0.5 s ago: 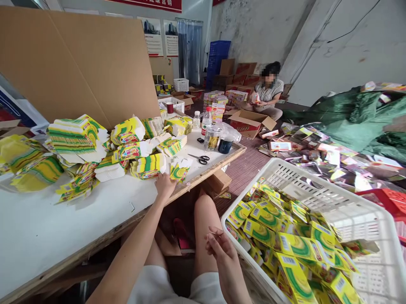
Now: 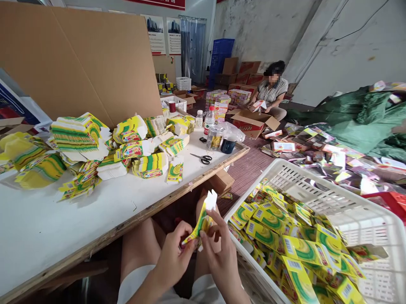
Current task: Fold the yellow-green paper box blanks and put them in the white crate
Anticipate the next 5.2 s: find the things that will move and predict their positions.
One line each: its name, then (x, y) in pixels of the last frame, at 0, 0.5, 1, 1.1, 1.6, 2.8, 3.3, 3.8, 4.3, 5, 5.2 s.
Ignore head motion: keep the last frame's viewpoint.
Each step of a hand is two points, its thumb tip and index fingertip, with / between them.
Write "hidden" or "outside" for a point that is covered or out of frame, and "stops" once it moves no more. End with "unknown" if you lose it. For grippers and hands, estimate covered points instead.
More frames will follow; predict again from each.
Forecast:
yellow-green paper box: (201, 222) (194, 257) (192, 251) (191, 246) (196, 254) (202, 255) (204, 254) (203, 254) (207, 249) (202, 249) (205, 254)
left hand: (197, 237)/(195, 239) (197, 244)/(206, 241) (184, 225)/(206, 230) (186, 230)/(202, 231) (196, 237)/(202, 242) (198, 252)/(199, 224) (201, 253)/(203, 230) (201, 251)/(203, 230) (205, 243)/(207, 222) (202, 242)/(203, 221) (205, 244)/(205, 223)
right hand: (205, 232)/(212, 213) (203, 243)/(209, 232) (198, 243)/(203, 224) (197, 244)/(201, 223) (198, 237)/(198, 239) (215, 237)/(209, 227) (206, 245)/(205, 233) (210, 246)/(208, 235) (213, 237)/(212, 226) (209, 236)/(209, 227) (213, 234)/(210, 229)

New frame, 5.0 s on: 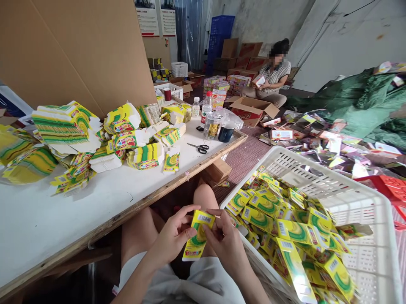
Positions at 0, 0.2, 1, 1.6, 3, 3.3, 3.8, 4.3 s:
yellow-green paper box: (198, 236) (201, 241) (217, 233) hidden hidden hidden hidden hidden
yellow-green paper box: (171, 161) (171, 161) (171, 161) (173, 159) (194, 240) (192, 233) (196, 244) (194, 246)
left hand: (198, 229)/(200, 208) (202, 231)/(201, 210) (215, 205)/(217, 199) (170, 166)/(165, 163) unknown
right hand: (206, 223)/(206, 214) (209, 221)/(206, 216) (240, 223)/(239, 217) (213, 229)/(212, 222) (200, 228)/(204, 216) (198, 224)/(197, 229) (205, 228)/(200, 219) (212, 227)/(202, 222)

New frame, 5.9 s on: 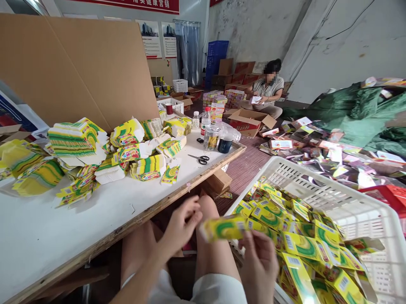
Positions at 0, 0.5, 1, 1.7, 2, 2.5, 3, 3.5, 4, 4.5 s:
yellow-green paper box: (170, 174) (172, 172) (194, 189) (193, 247) (192, 248) (190, 247) (196, 258) (194, 257) stops
left hand: (197, 209)/(197, 199) (168, 177)/(163, 174) (177, 196)/(175, 198) (191, 244)/(203, 238) (190, 238)/(200, 237) (191, 235)/(190, 234) (194, 258)/(193, 234) (193, 250)/(193, 226) stops
right hand: (246, 232)/(249, 233) (224, 238)/(225, 232) (216, 229)/(219, 216) (201, 238)/(205, 223) (197, 239)/(194, 241) (196, 240)/(197, 251) (205, 238)/(199, 239) (206, 240)/(198, 232) (197, 243)/(198, 227) (204, 236)/(200, 230)

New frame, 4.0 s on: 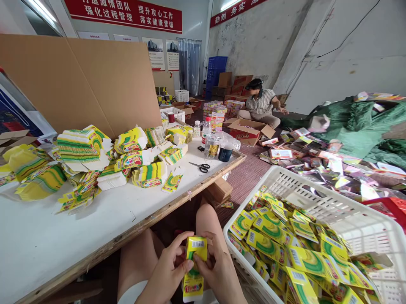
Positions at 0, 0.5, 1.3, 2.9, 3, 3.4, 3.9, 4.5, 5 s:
yellow-green paper box: (172, 182) (172, 182) (174, 180) (199, 263) (199, 263) (200, 256) (206, 266) (204, 267) (202, 267)
left hand: (195, 260)/(194, 235) (196, 260)/(196, 235) (172, 186)/(168, 181) (199, 249)/(209, 256) (199, 249)/(209, 256) (199, 241)/(202, 243) (203, 263)/(201, 239) (203, 260)/(203, 237) (200, 261)/(201, 236)
right hand: (198, 253)/(199, 236) (205, 246)/(201, 240) (225, 255)/(219, 251) (205, 251)/(204, 249) (205, 251)/(204, 249) (204, 246)/(205, 258) (215, 247)/(209, 244) (218, 249)/(210, 244) (205, 255)/(205, 239)

